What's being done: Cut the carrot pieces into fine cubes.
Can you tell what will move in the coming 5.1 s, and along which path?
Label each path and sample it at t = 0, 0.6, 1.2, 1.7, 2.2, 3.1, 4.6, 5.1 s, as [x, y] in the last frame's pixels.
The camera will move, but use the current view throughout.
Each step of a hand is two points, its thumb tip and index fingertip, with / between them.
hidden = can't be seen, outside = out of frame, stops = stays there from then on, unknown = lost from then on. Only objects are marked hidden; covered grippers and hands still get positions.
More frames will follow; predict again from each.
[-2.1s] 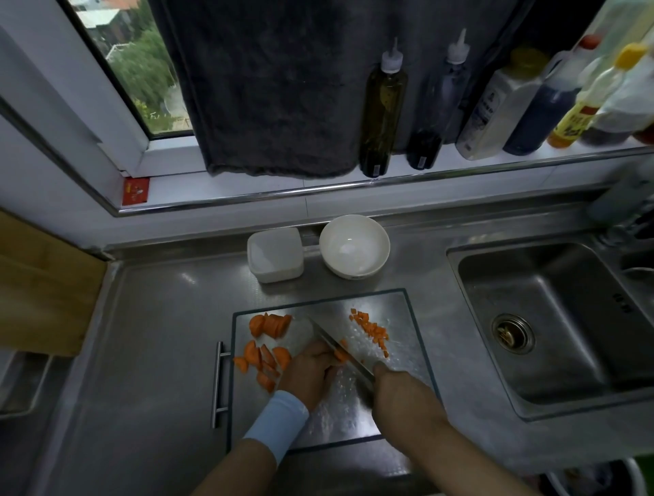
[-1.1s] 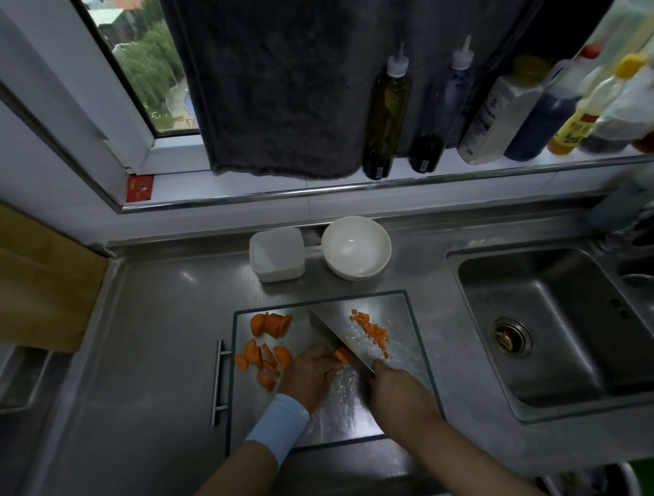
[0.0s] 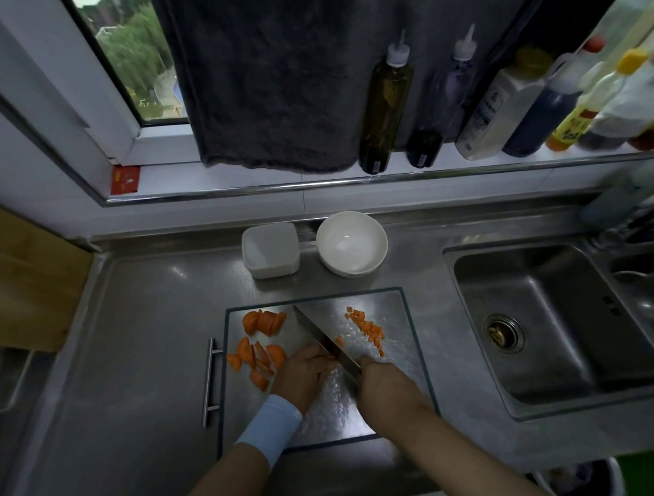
left hand: [332, 358]/[338, 353] [333, 366]/[337, 365] [331, 363]/[334, 360] [329, 366]/[333, 366] [330, 365]/[334, 365] [325, 370]/[332, 368] [326, 367]/[328, 362] [322, 359]/[327, 359]
right hand: [358, 379]/[353, 368] [365, 390]/[363, 384] [359, 366]/[357, 368] [369, 390]/[362, 382] [356, 375]/[349, 370] [361, 381]/[355, 374] [360, 376]/[357, 377] [358, 387]/[354, 380]

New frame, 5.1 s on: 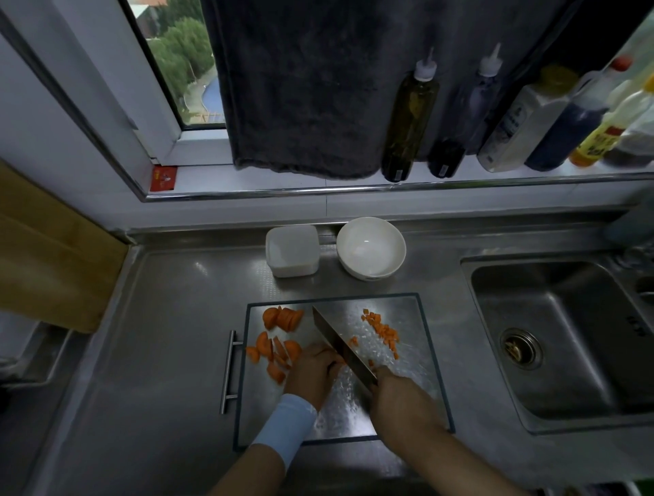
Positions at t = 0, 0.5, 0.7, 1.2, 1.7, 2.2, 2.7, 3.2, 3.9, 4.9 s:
kitchen cleaver: [345, 351] [342, 345] [340, 342] [338, 336] [366, 331] [382, 329] [340, 335] stops
bunch of carrot strips: [340, 363] [340, 363] [340, 364] [352, 358] [366, 351] hidden hidden hidden hidden hidden
stack of carrot slices: [292, 350] [292, 350] [292, 350] [292, 350] [292, 350] [292, 350] [292, 350] [300, 355] [308, 360] [311, 362]
left hand: [338, 357]/[342, 357] [337, 357]/[342, 358] [336, 356]/[342, 358] [342, 359]/[344, 357] [341, 336]/[347, 340] [309, 343]/[316, 329] [274, 364]/[282, 344] [299, 363]/[304, 344] [288, 354]/[299, 354] [307, 356]/[312, 366]
right hand: [373, 384]/[369, 378] [368, 379]/[363, 374] [361, 377]/[359, 373] [363, 366]/[362, 371] [391, 355]/[389, 357] [406, 358]/[404, 362] [365, 364]/[363, 362] [361, 366]/[363, 366] [358, 364]/[362, 363] [361, 362]/[360, 358]

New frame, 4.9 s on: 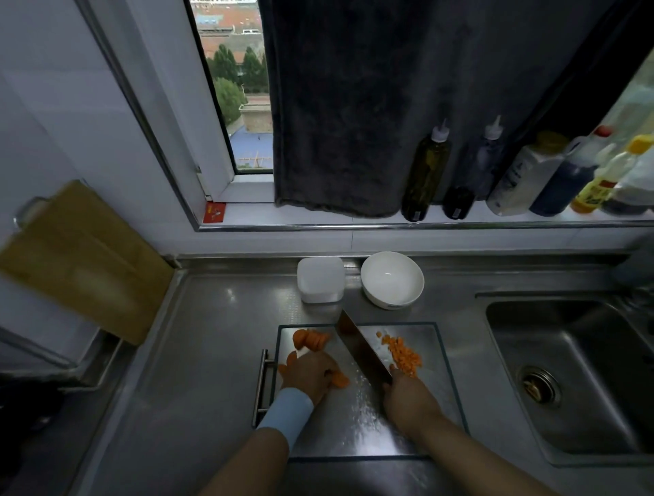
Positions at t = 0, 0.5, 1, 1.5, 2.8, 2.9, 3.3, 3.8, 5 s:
kitchen cleaver: [364, 352] [365, 352] [378, 365] [375, 363] [369, 363] [367, 361] [363, 359] [361, 359] [368, 362]
stack of carrot slices: [338, 379] [343, 380] [368, 378] [371, 381] [373, 389] [372, 389] hidden hidden hidden
left hand: [336, 372]/[340, 381] [343, 383]/[348, 377] [368, 382]/[374, 382] [369, 389]/[373, 385] [373, 383]/[379, 381] [372, 383]/[379, 383] [369, 383]/[375, 383] [369, 384]/[372, 388] [370, 397]/[375, 398]
right hand: [386, 380]/[384, 378] [387, 382]/[386, 383] [403, 390]/[401, 388] [398, 396]/[396, 393] [400, 405]/[395, 392] [396, 403]/[393, 393] [392, 401]/[387, 394] [388, 398]/[383, 390] [392, 401]/[390, 402]

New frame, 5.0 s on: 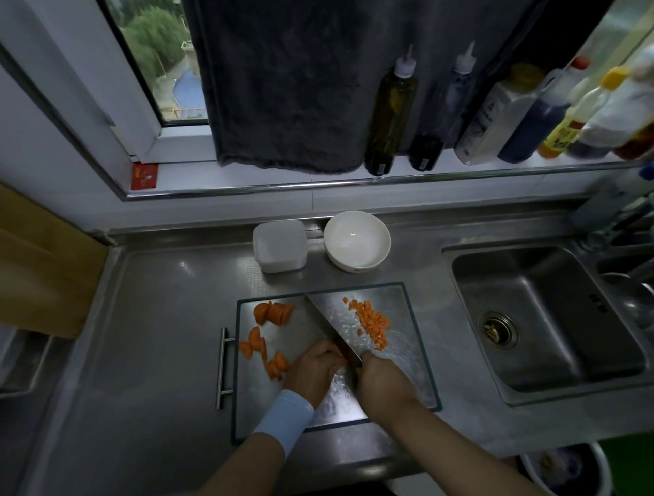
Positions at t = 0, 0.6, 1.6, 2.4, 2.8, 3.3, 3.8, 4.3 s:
kitchen cleaver: [334, 332] [332, 335] [334, 340] [332, 334] [332, 330] [362, 313] [345, 327] [336, 331]
left hand: [338, 367]/[344, 367] [338, 365]/[345, 364] [338, 359]/[342, 363] [337, 360]/[341, 362] [339, 351]/[344, 350] [347, 351]/[355, 331] [346, 357]/[330, 327] [336, 356]/[337, 358]
right hand: [360, 370]/[358, 371] [363, 373]/[363, 371] [367, 381]/[361, 372] [357, 369]/[354, 369] [356, 363]/[357, 364] [387, 343]/[386, 341] [376, 356]/[376, 356] [365, 355]/[366, 360]

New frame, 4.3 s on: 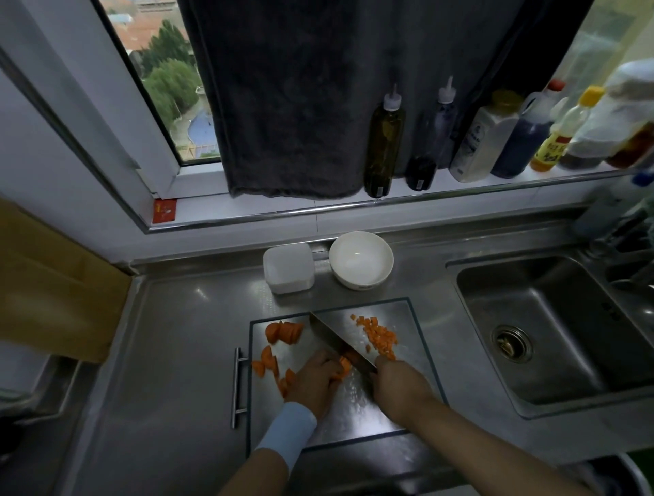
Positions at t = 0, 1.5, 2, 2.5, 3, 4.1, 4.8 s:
kitchen cleaver: [343, 346] [344, 359] [346, 358] [339, 351] [342, 361] [349, 360] [335, 353]
right hand: [373, 368]/[374, 373] [389, 398]/[378, 386] [376, 391]/[372, 387] [372, 383]/[367, 381] [390, 398]/[377, 388] [375, 398]/[371, 393] [372, 388]/[366, 383]

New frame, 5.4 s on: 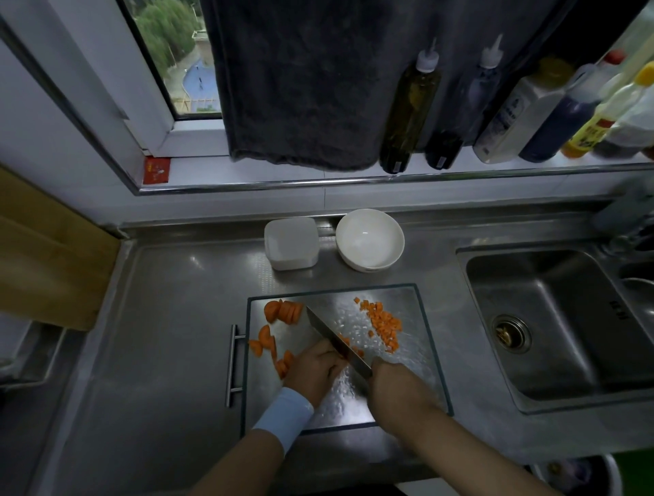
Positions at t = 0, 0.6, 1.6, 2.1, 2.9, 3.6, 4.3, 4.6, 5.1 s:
left hand: [342, 358]/[346, 358] [341, 365]/[345, 366] [337, 361]/[342, 359] [339, 362]/[343, 362] [334, 362]/[341, 359] [333, 372]/[340, 370] [334, 360]/[339, 360] [332, 367]/[340, 365] [330, 365]/[337, 366]
right hand: [374, 384]/[367, 377] [375, 389]/[372, 388] [370, 386]/[367, 381] [361, 376]/[356, 374] [365, 380]/[364, 379] [373, 389]/[368, 384] [356, 380]/[353, 378] [366, 387]/[363, 385] [374, 388]/[369, 385]

